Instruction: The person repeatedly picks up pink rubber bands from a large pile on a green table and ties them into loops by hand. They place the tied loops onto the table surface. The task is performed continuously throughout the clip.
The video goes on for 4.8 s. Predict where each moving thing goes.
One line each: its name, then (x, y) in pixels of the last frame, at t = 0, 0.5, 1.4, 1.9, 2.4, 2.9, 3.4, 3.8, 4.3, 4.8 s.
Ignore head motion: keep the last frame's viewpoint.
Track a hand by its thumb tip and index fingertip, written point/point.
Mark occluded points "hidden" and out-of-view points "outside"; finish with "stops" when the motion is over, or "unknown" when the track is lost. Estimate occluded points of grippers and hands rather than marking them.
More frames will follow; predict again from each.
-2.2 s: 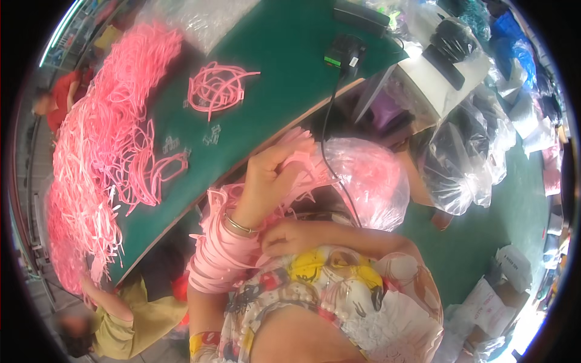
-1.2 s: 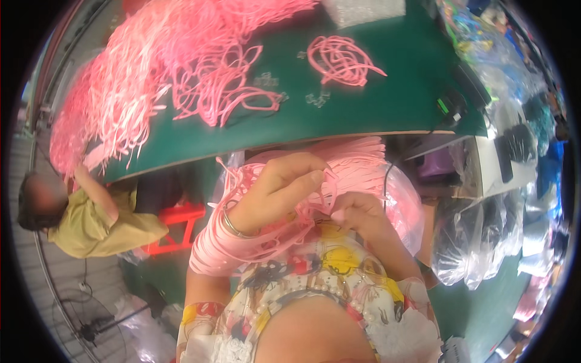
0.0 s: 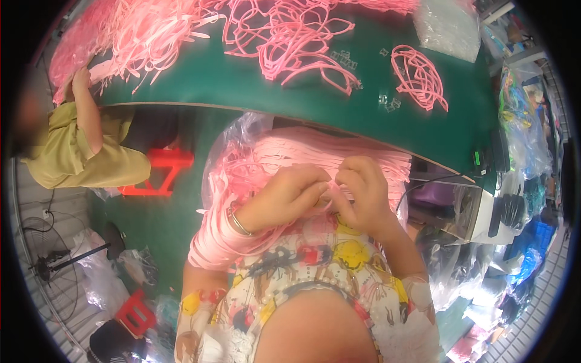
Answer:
pink goggle-shaped rubber frame: (327, 198) (308, 205) (296, 219) (302, 215) hidden hidden hidden hidden hidden hidden
flat pink rubber strap: (335, 190) (321, 183) (330, 195) (329, 196) (342, 197) (339, 194) (329, 190) (330, 198) (327, 206) (334, 192)
small clear plastic buckle: (389, 108) (389, 108) (389, 108) (389, 108) (389, 108) (389, 105) (326, 185) hidden hidden hidden
left hand: (322, 187)/(326, 187) (308, 182)/(317, 186) (313, 203)/(310, 208) (313, 204)/(309, 209) (324, 208)/(325, 207) (324, 203)/(326, 203) (321, 193)/(322, 195) (314, 199)/(318, 200) (312, 204)/(316, 208) (318, 195)/(326, 185)
right hand: (331, 186)/(342, 176) (332, 177)/(328, 181) (352, 180)/(341, 177) (344, 193)/(344, 186) (382, 121)/(383, 112) (383, 109)/(386, 104) (332, 187)/(332, 178) (337, 196)/(334, 191) (335, 203)/(332, 199) (336, 194)/(335, 196)

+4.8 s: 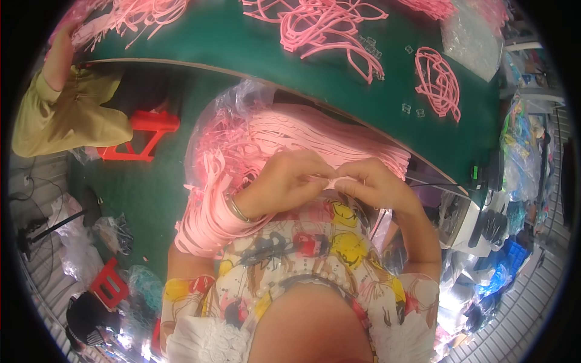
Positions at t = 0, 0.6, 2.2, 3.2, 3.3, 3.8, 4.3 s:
pink goggle-shaped rubber frame: hidden hidden hidden (315, 202) (315, 203) (352, 125) (453, 143)
flat pink rubber strap: (338, 182) (330, 160) (332, 181) (321, 166) (321, 166) (345, 170) (377, 186)
bunch of looped pink straps: (212, 218) (217, 215) (214, 218) (214, 214) (213, 216) (205, 228) (223, 218)
left hand: (322, 184)/(332, 174) (323, 164)/(327, 160) (320, 177)/(319, 172) (312, 166)/(313, 179) (311, 163)/(315, 175) (294, 182)/(298, 184) (280, 137)/(298, 130)
right hand: (340, 185)/(337, 186) (337, 159)/(338, 155) (335, 169)/(333, 180) (326, 169)/(328, 164) (326, 169)/(326, 160) (414, 150)/(397, 144) (511, 206)/(499, 207)

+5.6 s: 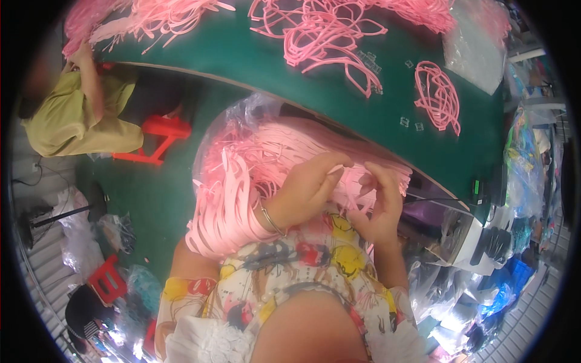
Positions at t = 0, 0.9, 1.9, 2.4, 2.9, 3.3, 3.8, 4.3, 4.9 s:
pink goggle-shaped rubber frame: (356, 189) (350, 190) (387, 195) hidden hidden hidden hidden hidden hidden
flat pink rubber strap: (350, 172) (346, 171) (363, 187) (354, 201) (359, 203) (356, 199) (360, 201) (366, 194) (371, 200)
small clear plastic buckle: (405, 122) (405, 122) (405, 122) (405, 122) (405, 122) (405, 122) (405, 122) (406, 122) (385, 178)
bunch of looped pink straps: (225, 213) (224, 213) (227, 201) (221, 206) (227, 202) (231, 200) (234, 198) (278, 162) (259, 179)
left hand: (338, 174)/(346, 162) (336, 174)/(346, 157) (347, 182)/(338, 195) (339, 200)/(334, 198) (347, 193)/(336, 196) (343, 170)/(331, 190) (350, 169)/(337, 187) (399, 126)/(408, 116) (381, 179)/(384, 176)
right hand: (346, 210)/(367, 163) (336, 202)/(356, 163) (372, 204)/(377, 178) (363, 211)/(363, 209) (369, 212)/(371, 216) (371, 213)/(372, 217) (372, 215)/(374, 218) (379, 207)/(381, 209) (385, 212)/(389, 213)

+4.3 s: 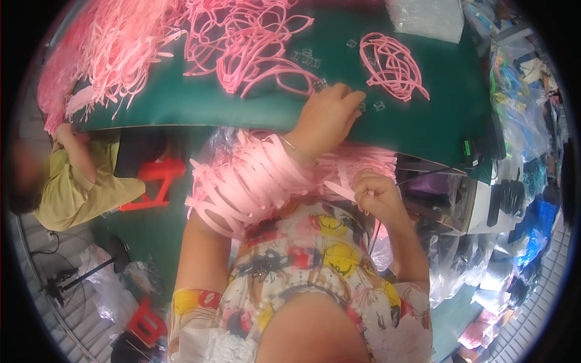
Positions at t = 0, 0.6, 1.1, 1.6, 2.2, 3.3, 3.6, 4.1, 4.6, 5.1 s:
flat pink rubber strap: (340, 191) (343, 197) (336, 207) (333, 207) (330, 207) (322, 204) (330, 201) (325, 201) (320, 202) (314, 202)
small clear plastic buckle: (361, 106) (350, 172) (349, 198) hidden hidden hidden hidden hidden hidden hidden
bunch of looped pink straps: (247, 184) (227, 207) (220, 218) (223, 230) (235, 234) (231, 222) (235, 228) (232, 227) (235, 224) (233, 231)
left hand: (356, 113)/(362, 99) (347, 174)/(350, 169) (336, 196)/(344, 191) (325, 213)/(334, 212) (332, 218)/(334, 211) (319, 202)/(316, 211) (321, 200)/(318, 208) (315, 195)/(316, 195) (310, 203)/(311, 211) (312, 209)/(314, 202)
right hand: (357, 200)/(360, 202) (361, 205)/(364, 205) (358, 207)/(359, 205) (341, 210)/(339, 207) (333, 205)/(332, 209) (329, 206)/(333, 206) (325, 208)/(327, 195) (324, 200)/(325, 188) (316, 211)/(315, 207) (321, 206)/(318, 196)

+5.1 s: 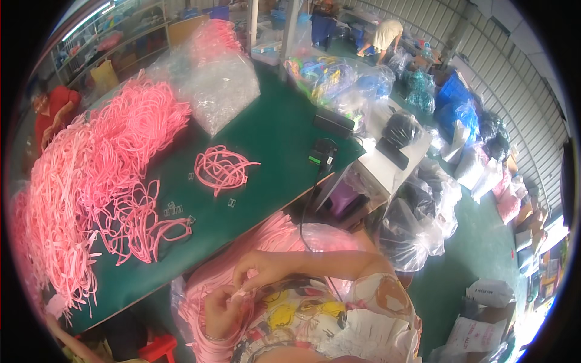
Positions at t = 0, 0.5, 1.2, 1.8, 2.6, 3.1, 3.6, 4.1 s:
pink goggle-shaped rubber frame: hidden hidden hidden hidden (197, 132) (208, 283) (217, 299) (225, 322)
bunch of looped pink straps: (209, 343) (207, 342) (205, 337) (204, 338) (202, 339) (209, 342) (211, 349) (212, 361)
left hand: (243, 298)/(241, 293) (226, 290)/(229, 288) (218, 294)/(209, 280) (259, 286)/(258, 273) (232, 286)/(233, 281) (187, 281)/(193, 272) (220, 298)/(223, 289) (217, 312)/(221, 303)
right hand: (247, 292)/(240, 288) (229, 278)/(223, 270) (198, 318)/(194, 313) (201, 290)/(201, 286) (215, 141)/(216, 137) (234, 294)/(231, 287) (278, 254)/(272, 245) (294, 258)/(290, 253)

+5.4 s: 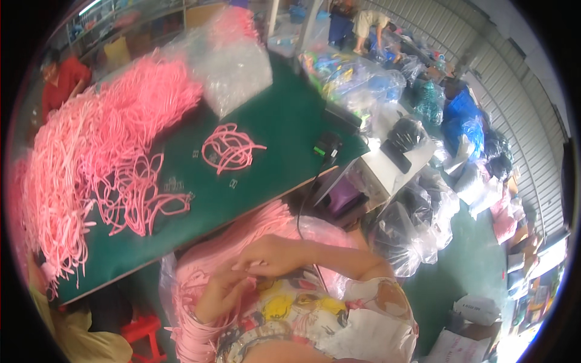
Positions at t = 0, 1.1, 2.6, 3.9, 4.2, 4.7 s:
pink goggle-shaped rubber frame: (243, 289) (229, 301) (233, 296) (221, 300) (219, 306) (222, 309)
flat pink rubber strap: (257, 264) (232, 277) hidden (227, 277) stops
bunch of looped pink straps: (195, 329) (190, 345) (197, 323) (181, 347) stops
left hand: (248, 283)/(254, 281) (226, 286)/(229, 282) (228, 266)/(232, 261) (219, 287)/(224, 292) (219, 292)/(222, 294) (226, 297)/(226, 302)
right hand: (252, 273)/(245, 267) (240, 269)/(238, 272) (225, 269)/(224, 264) (229, 266)/(233, 268) (226, 262)/(225, 267) (227, 265)/(224, 270)

